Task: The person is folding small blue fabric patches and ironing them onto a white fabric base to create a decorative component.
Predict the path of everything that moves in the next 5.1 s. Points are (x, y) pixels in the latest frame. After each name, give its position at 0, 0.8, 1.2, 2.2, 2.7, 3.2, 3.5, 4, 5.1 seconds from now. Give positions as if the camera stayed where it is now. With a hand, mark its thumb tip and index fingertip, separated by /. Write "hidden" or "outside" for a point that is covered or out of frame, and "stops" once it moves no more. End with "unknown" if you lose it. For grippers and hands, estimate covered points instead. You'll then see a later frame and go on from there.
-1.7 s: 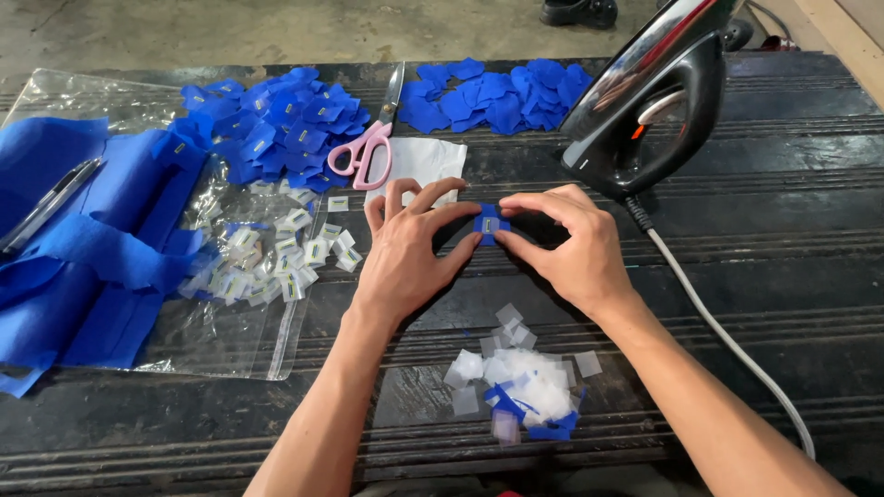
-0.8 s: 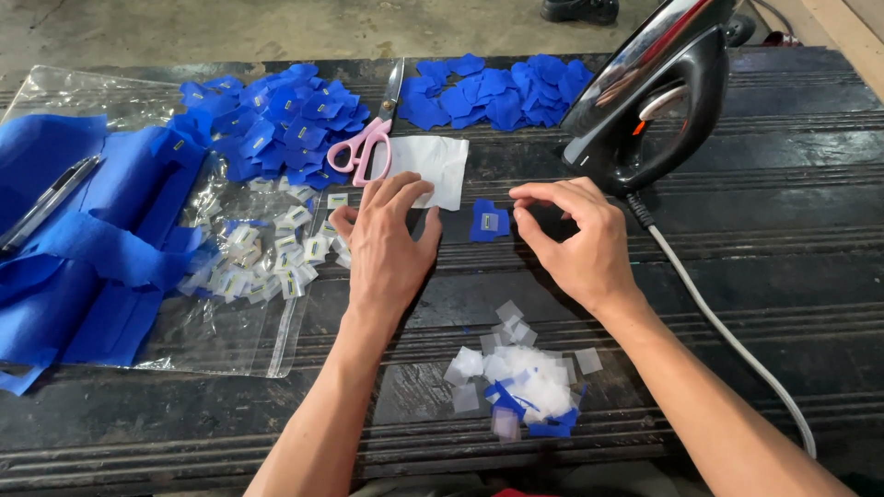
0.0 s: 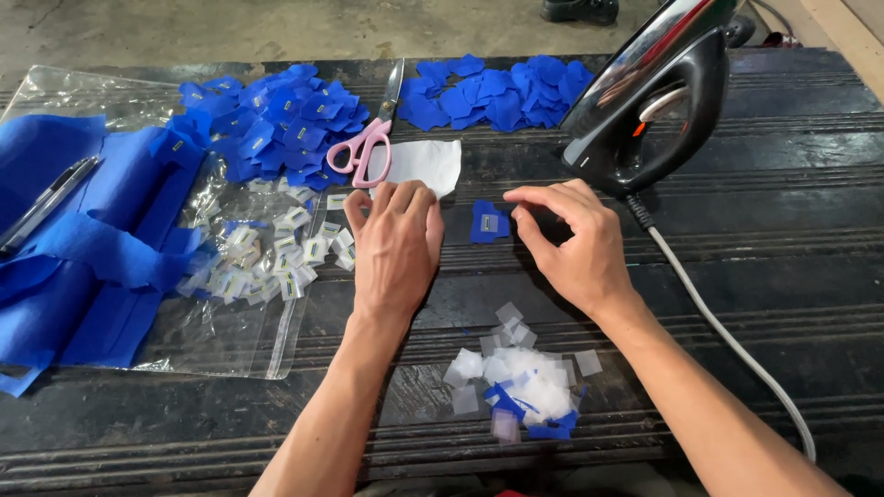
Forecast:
white cloth square: (417, 170) (489, 216) (495, 226) stops
black clothes iron: (655, 92) (655, 92) (655, 92) (655, 92) (655, 92) (655, 92) (658, 86) (619, 105) (626, 227)
left hand: (432, 206)/(432, 208) (447, 213)/(442, 201) (458, 218)/(450, 208) (484, 247)/(464, 207) (484, 247)/(464, 205) (489, 248)/(464, 208) stops
right hand: (520, 207)/(506, 193) (536, 193)/(516, 192) (550, 197)/(534, 200) (524, 230)/(525, 210) (581, 184)/(564, 172) (667, 138)/(741, 108) (685, 119)/(705, 104) (645, 89)/(666, 91) (574, 215)/(608, 181)

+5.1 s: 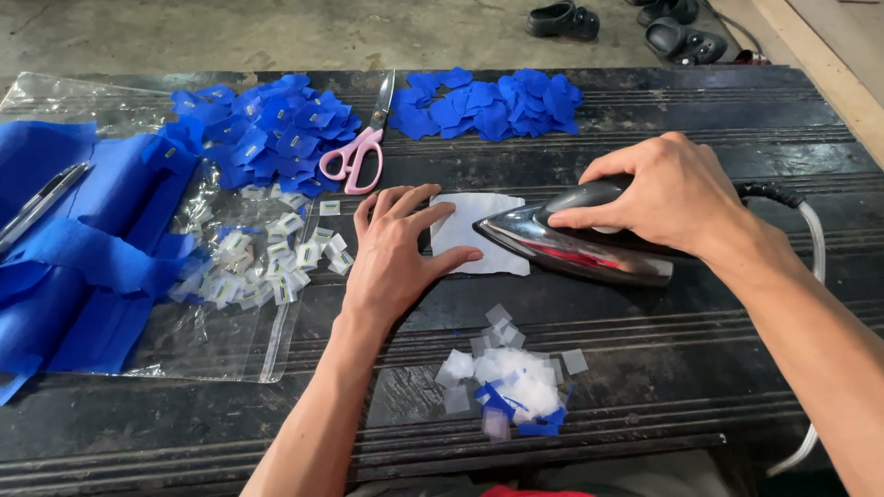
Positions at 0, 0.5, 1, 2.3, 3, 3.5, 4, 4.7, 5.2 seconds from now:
white cloth square: (478, 233) (478, 233) (478, 233) (478, 233) (478, 233) (484, 233) (482, 226) (481, 224) (478, 213)
black clothes iron: (608, 232) (605, 231) (605, 227) (653, 109) (663, 113) stops
left hand: (479, 256)/(454, 214) (479, 256)/(454, 213) (480, 256)/(453, 214) (479, 257)/(453, 214) (476, 254)/(453, 213) (500, 291)/(478, 210) (486, 263)/(477, 234) (487, 261)/(483, 258) (465, 228)/(466, 225)
right hand: (559, 220)/(590, 189) (555, 222)/(586, 187) (554, 220)/(582, 188) (702, 92)/(699, 124) (717, 110)/(740, 138) (528, 216)/(532, 203) (526, 222)/(525, 211) (523, 218)/(524, 213) (536, 211)/(539, 211)

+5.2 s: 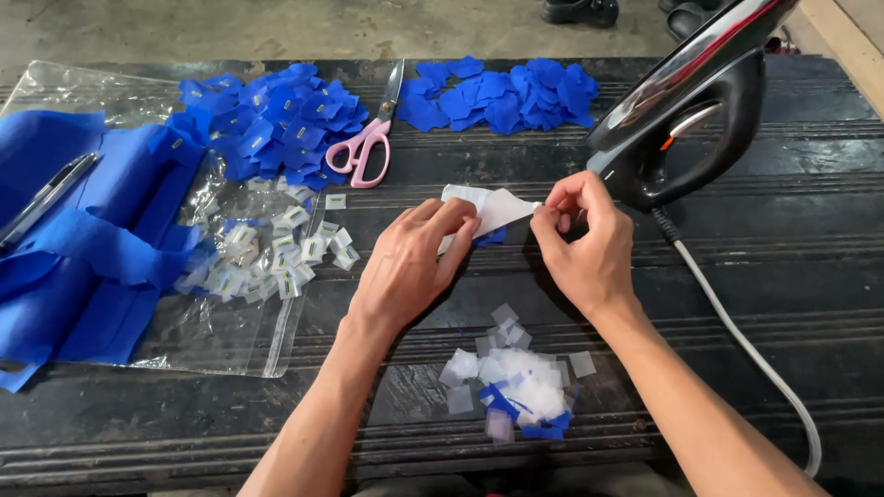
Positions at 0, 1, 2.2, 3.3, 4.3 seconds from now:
white cloth square: (486, 211) (437, 179) (415, 167) stops
left hand: (472, 227)/(473, 224) (445, 213)/(449, 204) (478, 248)/(475, 219) (477, 249)/(476, 220) (482, 235)/(479, 189)
right hand: (546, 209)/(550, 210) (493, 240)/(499, 235) (490, 240)/(497, 237) (487, 241)/(494, 222) (491, 236)/(496, 226)

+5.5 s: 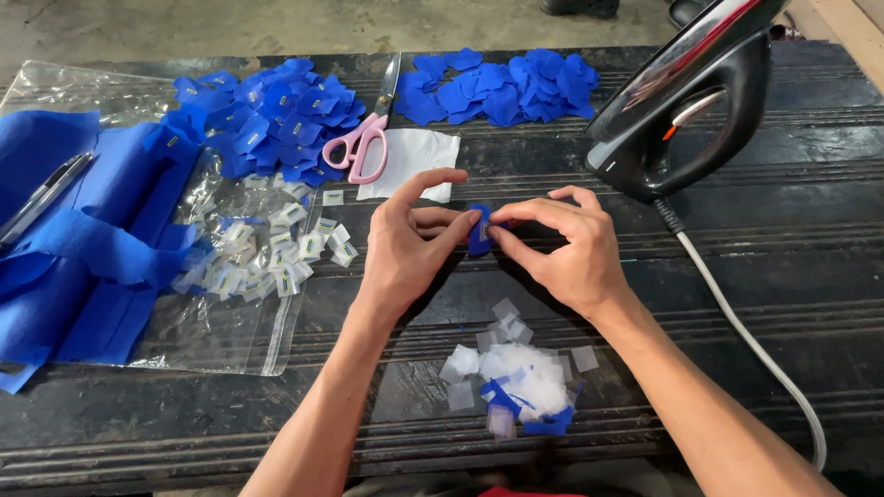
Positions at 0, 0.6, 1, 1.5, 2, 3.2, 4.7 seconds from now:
small clear label film: (483, 231) (484, 232) (484, 231) (506, 259) (497, 353) hidden hidden
right hand: (494, 229)/(494, 221) (497, 230)/(498, 224) (494, 233)/(499, 228) (501, 258)/(510, 247) (500, 352)/(507, 353) (503, 233)/(495, 225) (494, 228)/(489, 209)

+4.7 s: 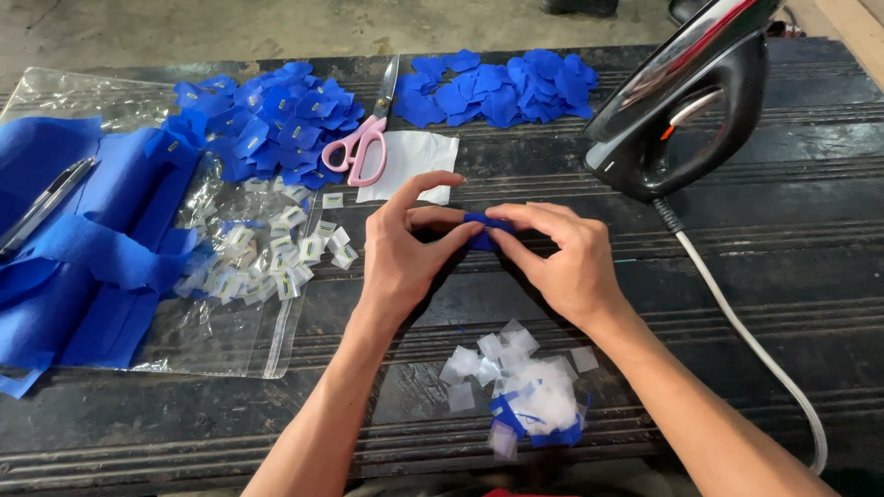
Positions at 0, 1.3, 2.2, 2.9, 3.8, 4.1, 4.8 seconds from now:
left hand: (477, 233)/(461, 183) (481, 227)/(475, 207) (292, 111)/(274, 111) (457, 187)/(455, 161) (455, 197)/(454, 193) stops
right hand: (492, 230)/(487, 211) (488, 226)/(484, 202) (499, 222)/(485, 196) (498, 222)/(483, 209) (482, 125)/(508, 118) (497, 126)/(503, 137) (500, 128)/(507, 136)

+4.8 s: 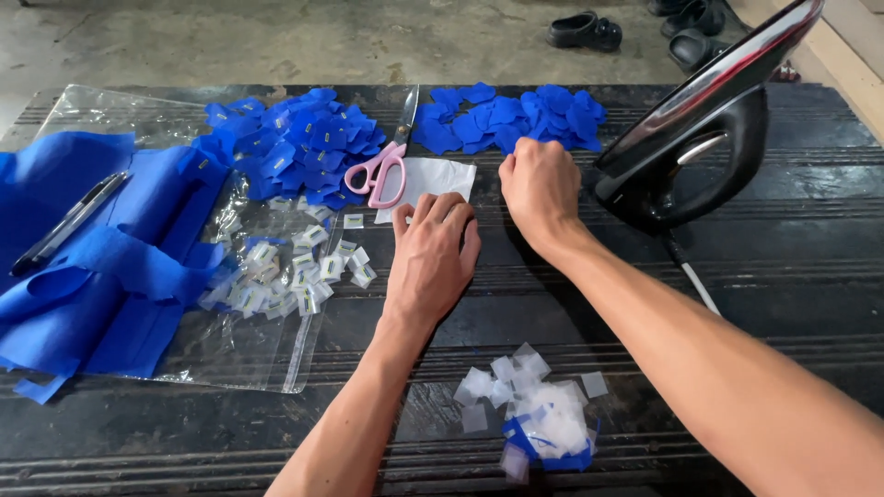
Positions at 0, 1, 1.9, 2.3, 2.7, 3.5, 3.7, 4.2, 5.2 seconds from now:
blue fabric patch: hidden (510, 140) (517, 212) (507, 234) (500, 251) (501, 250) (501, 251) (502, 251) (501, 260)
small clear label film: hidden hidden hidden hidden hidden hidden hidden (351, 220) (506, 250)
left hand: (471, 223)/(472, 222) (470, 224)/(472, 222) (464, 226)/(470, 222) (462, 230)/(470, 221) (457, 231)/(472, 215) (364, 224)/(350, 220) (360, 223)/(353, 218) (356, 223)/(350, 199) (498, 247)/(512, 216)
right hand: (515, 158)/(521, 165) (506, 156)/(525, 163) (540, 227)/(536, 207) (524, 257)/(510, 248) (516, 264)/(503, 259) (521, 257)/(509, 252) (520, 259)/(511, 253) (520, 256)/(511, 253) (513, 259)/(514, 248)

